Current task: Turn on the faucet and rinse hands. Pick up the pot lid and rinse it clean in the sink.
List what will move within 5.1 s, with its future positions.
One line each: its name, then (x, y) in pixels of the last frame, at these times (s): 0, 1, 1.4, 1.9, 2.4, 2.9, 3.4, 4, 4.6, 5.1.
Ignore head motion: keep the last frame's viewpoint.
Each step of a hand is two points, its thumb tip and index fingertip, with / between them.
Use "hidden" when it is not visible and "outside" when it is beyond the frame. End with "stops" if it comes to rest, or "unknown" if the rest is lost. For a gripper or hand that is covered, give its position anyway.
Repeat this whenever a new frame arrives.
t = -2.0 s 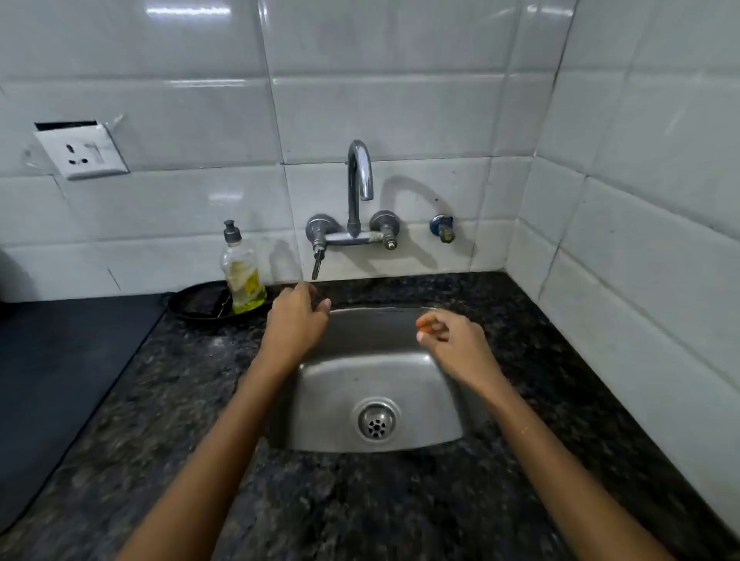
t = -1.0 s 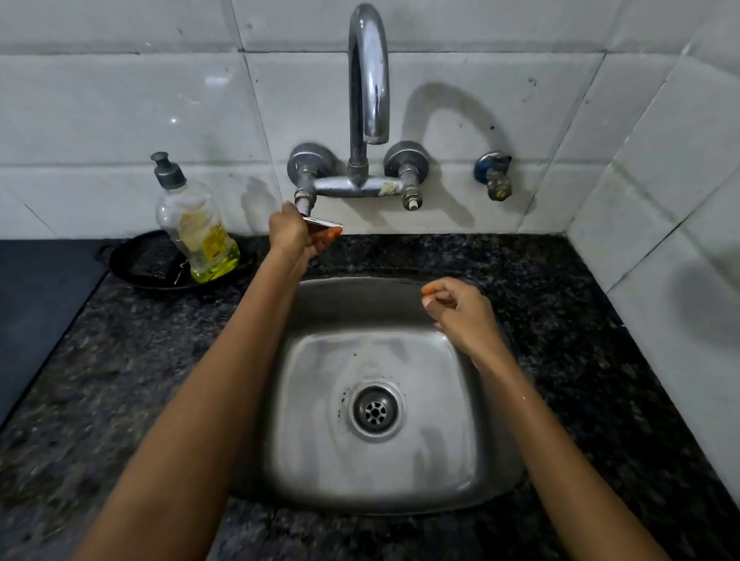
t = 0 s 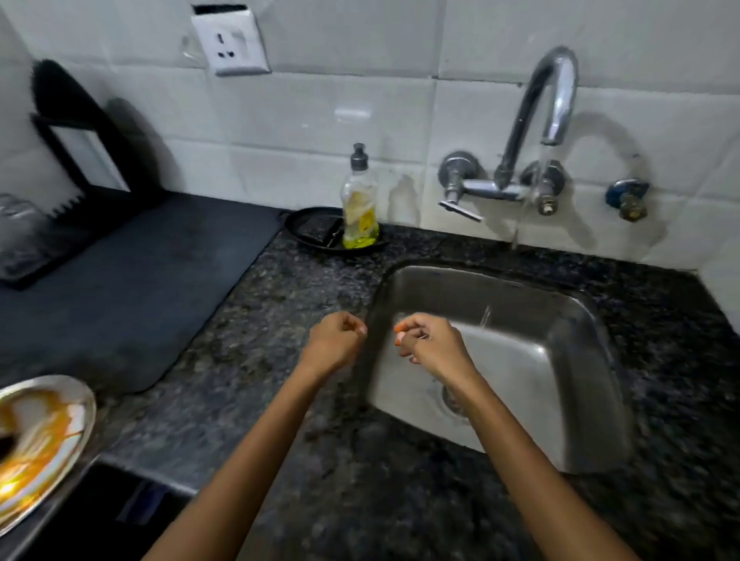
steel pot lid with black knob: (17, 449) outside outside (333, 316) (521, 313) (508, 319) (485, 302) (475, 319) (487, 284) (547, 302)
left hand: (361, 330)/(366, 335) outside outside (322, 314)/(332, 317) (422, 299)/(453, 307) (433, 320)/(442, 312) (415, 323)/(426, 310) (409, 318)/(421, 315) (409, 288)/(416, 295) (449, 277)/(462, 289)
right hand: (400, 336)/(393, 334) (87, 407)/(74, 410) (146, 392)/(136, 396) (430, 329)/(426, 322) (573, 324)/(566, 314) (506, 353)/(520, 318) (495, 351)/(505, 337) (516, 396)/(495, 359) (500, 259)/(508, 266) (593, 262)/(593, 268)

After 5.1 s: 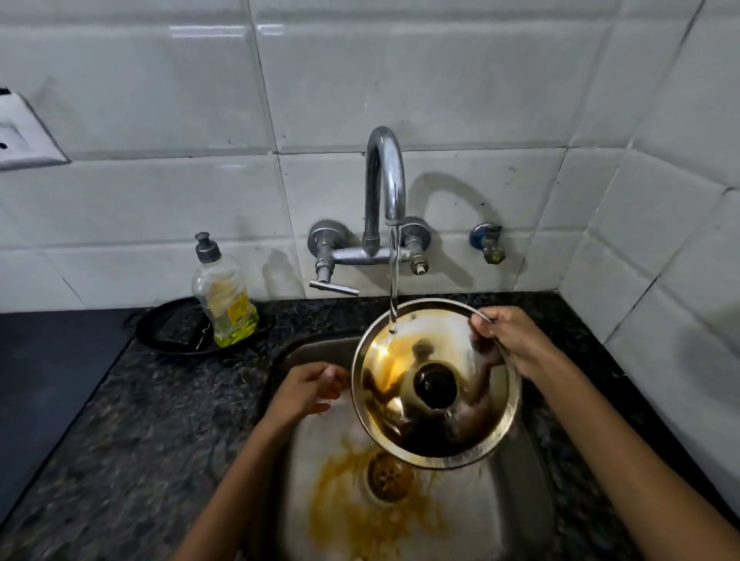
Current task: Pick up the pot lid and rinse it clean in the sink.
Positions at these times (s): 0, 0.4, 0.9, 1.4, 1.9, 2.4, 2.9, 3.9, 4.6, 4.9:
steel pot lid with black knob: (435, 383) (373, 380) (447, 379) (416, 424) (405, 407) (389, 409) (374, 403) (395, 407) (385, 403) (382, 405)
left hand: (334, 367)/(350, 378) (300, 351)/(318, 348) (336, 352)/(361, 385) (347, 404)/(357, 401) (336, 408)/(350, 401) (321, 409)/(322, 408) (318, 419)/(322, 412) (371, 355)/(379, 353) (353, 362)/(372, 383) (355, 357)/(367, 354)
right hand: (469, 318)/(470, 329) (406, 319)/(407, 324) (475, 319)/(473, 332) (366, 431)/(361, 396) (351, 409)/(345, 373) (390, 389)/(400, 349) (378, 434)/(387, 408) (370, 341)/(370, 338) (415, 311)/(409, 320) (357, 323)/(358, 320)

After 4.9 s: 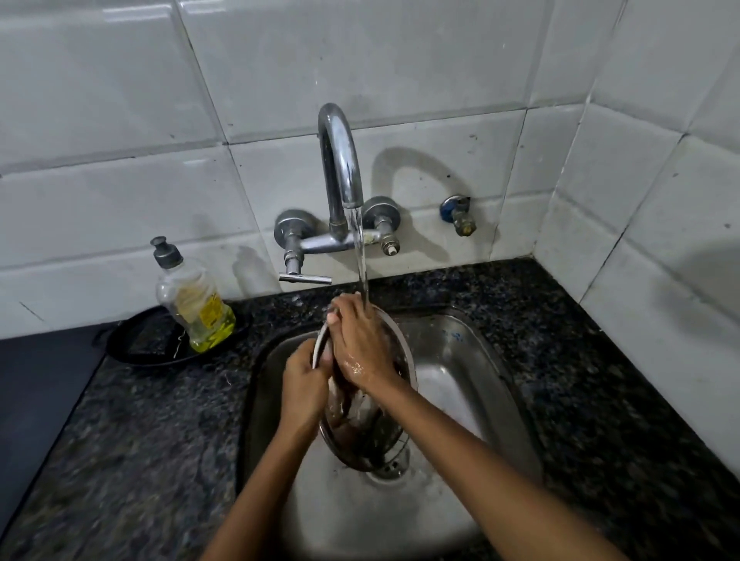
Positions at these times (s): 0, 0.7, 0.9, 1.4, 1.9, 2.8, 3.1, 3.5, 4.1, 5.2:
steel pot lid with black knob: (365, 391) (369, 367) (360, 378) (343, 380) (419, 367) (393, 369) (378, 349) (364, 297) (365, 243) (373, 237)
left hand: (332, 346)/(344, 343) (322, 392)/(336, 380) (311, 376)/(335, 372) (314, 300)/(301, 307) (313, 265)/(293, 285) (368, 319)/(362, 315) (341, 291)/(342, 287) (300, 229)/(286, 254) (280, 157)/(262, 186) (290, 158)/(270, 179)
right hand: (331, 312)/(333, 309) (404, 438)/(375, 376) (399, 377)/(381, 373) (371, 336)/(366, 342) (446, 314)/(436, 315) (420, 307)/(399, 294) (423, 305)/(414, 255) (443, 267)/(446, 255) (457, 194)/(452, 181) (467, 191)/(452, 164)

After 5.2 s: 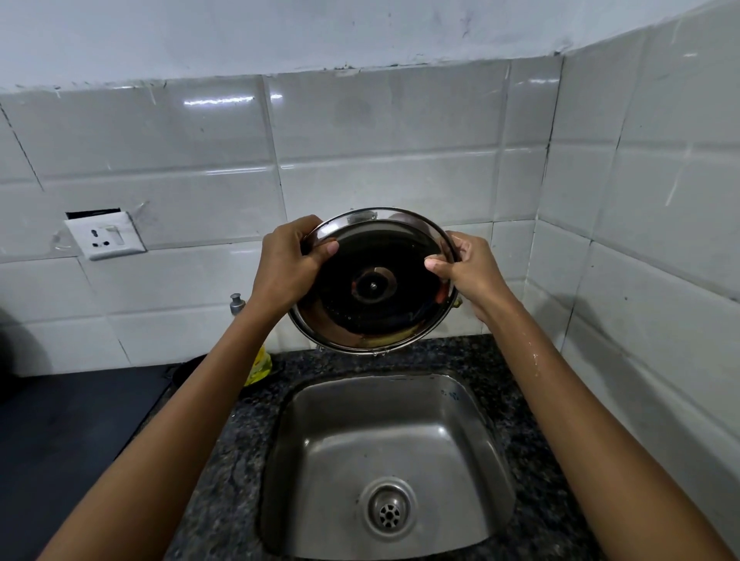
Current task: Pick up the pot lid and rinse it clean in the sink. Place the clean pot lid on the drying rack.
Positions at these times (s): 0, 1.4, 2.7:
steel pot lid with black knob: (373, 281) outside outside
left hand: (336, 241)/(329, 247) outside outside
right hand: (427, 262)/(418, 248) outside outside

